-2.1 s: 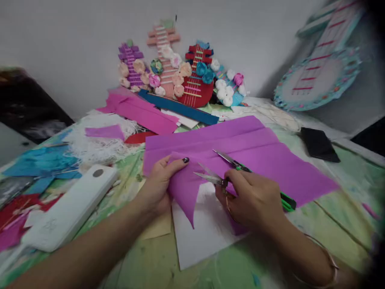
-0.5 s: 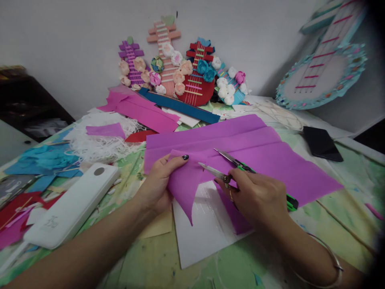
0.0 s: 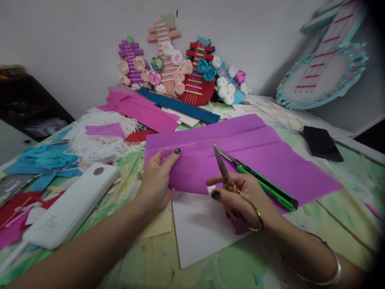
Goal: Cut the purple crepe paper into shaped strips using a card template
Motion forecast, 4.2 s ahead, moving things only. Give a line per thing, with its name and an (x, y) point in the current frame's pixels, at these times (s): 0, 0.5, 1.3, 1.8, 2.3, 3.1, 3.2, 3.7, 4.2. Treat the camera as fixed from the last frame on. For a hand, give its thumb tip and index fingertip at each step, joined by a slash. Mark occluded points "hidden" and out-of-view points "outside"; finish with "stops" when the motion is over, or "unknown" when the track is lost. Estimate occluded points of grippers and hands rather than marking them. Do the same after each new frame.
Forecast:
gold-handled scissors: (229, 184) (232, 179) (231, 215) (232, 201) (227, 177) (225, 178) (223, 182) (224, 180) (224, 179)
small purple crepe paper piece: (191, 173) (194, 171) (204, 246) (203, 230) (195, 186) (196, 179) (196, 183) (194, 193) (192, 191)
left hand: (186, 150)/(182, 147) (192, 158)/(189, 148) (219, 238)/(226, 180) (221, 226)/(221, 226) (202, 170)/(200, 163) (200, 170)/(200, 165) (199, 170)/(199, 167) stops
right hand: (208, 189)/(207, 187) (214, 183)/(214, 183) (218, 235)/(215, 233) (216, 215)/(217, 213) (224, 187)/(224, 180) (219, 186)/(223, 188) (217, 191)/(225, 198) (222, 186)/(230, 192) (225, 183)/(226, 182)

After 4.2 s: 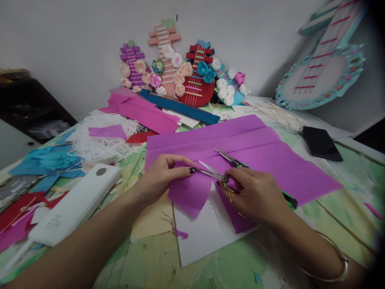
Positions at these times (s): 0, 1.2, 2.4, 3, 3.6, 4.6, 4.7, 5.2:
right hand: (225, 183)/(226, 182) (227, 180)/(231, 183) stops

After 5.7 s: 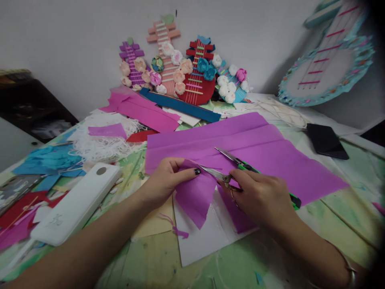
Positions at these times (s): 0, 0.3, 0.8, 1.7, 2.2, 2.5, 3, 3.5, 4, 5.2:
gold-handled scissors: (226, 178) (226, 178) (226, 178) (224, 181) (224, 180) (224, 180) (224, 182) (223, 183) (222, 183) (236, 169)
small purple crepe paper piece: (197, 194) (196, 192) (196, 189) (200, 196) (201, 196) (201, 196) (201, 196) (199, 198) (202, 200) (203, 194)
left hand: (202, 172)/(205, 170) (201, 170)/(204, 167) (198, 169)/(203, 168) (203, 177)/(207, 179) (202, 178)/(207, 179) (202, 178)/(206, 180) (202, 177)/(207, 177) (201, 177)/(210, 177) (205, 182)/(212, 182) (203, 173)/(208, 171)
right hand: (229, 178)/(236, 185) (230, 178)/(239, 187) (226, 180)/(235, 184) (233, 183)/(230, 184) (230, 182)/(231, 185) (230, 181)/(232, 185) (228, 182)/(233, 187) (227, 184)/(229, 184) (229, 183)/(228, 185) (223, 172)/(234, 184)

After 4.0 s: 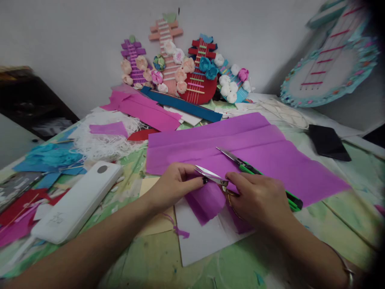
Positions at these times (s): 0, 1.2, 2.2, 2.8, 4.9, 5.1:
gold-handled scissors: (224, 183) (239, 169) (253, 166) (249, 167) (342, 252) (364, 240)
small purple crepe paper piece: (206, 201) (205, 192) (200, 133) (194, 119) (193, 116) (193, 116)
left hand: (207, 182)/(214, 182) (205, 173)/(210, 171) (199, 125)/(197, 122) (201, 105)/(201, 101) unknown
right hand: (231, 183)/(230, 185) (225, 172)/(236, 184) (234, 163)/(234, 167) (231, 166)/(232, 174) (339, 261)/(321, 240) (361, 251)/(347, 229)

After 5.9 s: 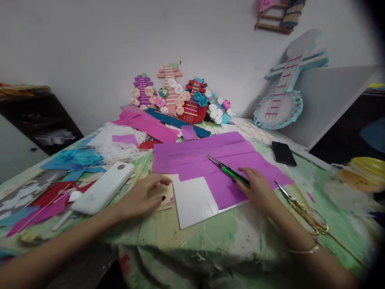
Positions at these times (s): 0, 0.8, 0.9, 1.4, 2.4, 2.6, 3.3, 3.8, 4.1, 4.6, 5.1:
large purple crepe paper sheet: (217, 162) (217, 162) (217, 162) (217, 162) (208, 158) (212, 161) (211, 167) (203, 174) (210, 174) (214, 168) (212, 167)
green utility knife: (231, 173) (231, 173) (236, 169) (254, 162) (260, 162) (260, 168) (260, 170) (260, 173) (264, 170) (218, 163) (222, 166)
pale yellow card template: (162, 195) (154, 172) (160, 156) (168, 155) (165, 143) (197, 152) (174, 195) (184, 237) (181, 186) (188, 168) (189, 168)
left hand: (164, 194)/(169, 186) (149, 160)/(146, 164) (156, 146)/(152, 149) (171, 140)/(169, 139) (166, 130)/(165, 127) (191, 143)/(190, 144) (184, 173)/(177, 178) (204, 200)/(194, 207) (189, 166)/(188, 173) (190, 154)/(185, 159) unknown
right hand: (237, 181)/(237, 171) (239, 181)/(239, 176) (242, 179)/(242, 175) (251, 175)/(253, 172) (251, 175)/(251, 175) (252, 174)/(248, 175) (250, 175)/(249, 177) (250, 175)/(248, 177) (253, 176)/(251, 173) (215, 179)/(209, 170) (219, 181)/(214, 174)

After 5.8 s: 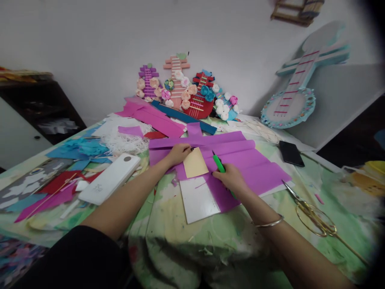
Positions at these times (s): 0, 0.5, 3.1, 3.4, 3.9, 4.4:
large purple crepe paper sheet: (219, 162) (221, 162) (216, 165) (212, 171) (209, 170) (209, 167)
green utility knife: (220, 165) (214, 165) hidden (255, 153) (250, 159) (246, 160)
pale yellow card template: (195, 163) (195, 163) (200, 160) (206, 157) (191, 150) (193, 144)
left hand: (195, 149)/(193, 148) (192, 149)/(191, 154) (199, 149)/(198, 146) (204, 143)/(204, 140) (196, 133)/(195, 132) (196, 132)/(197, 130)

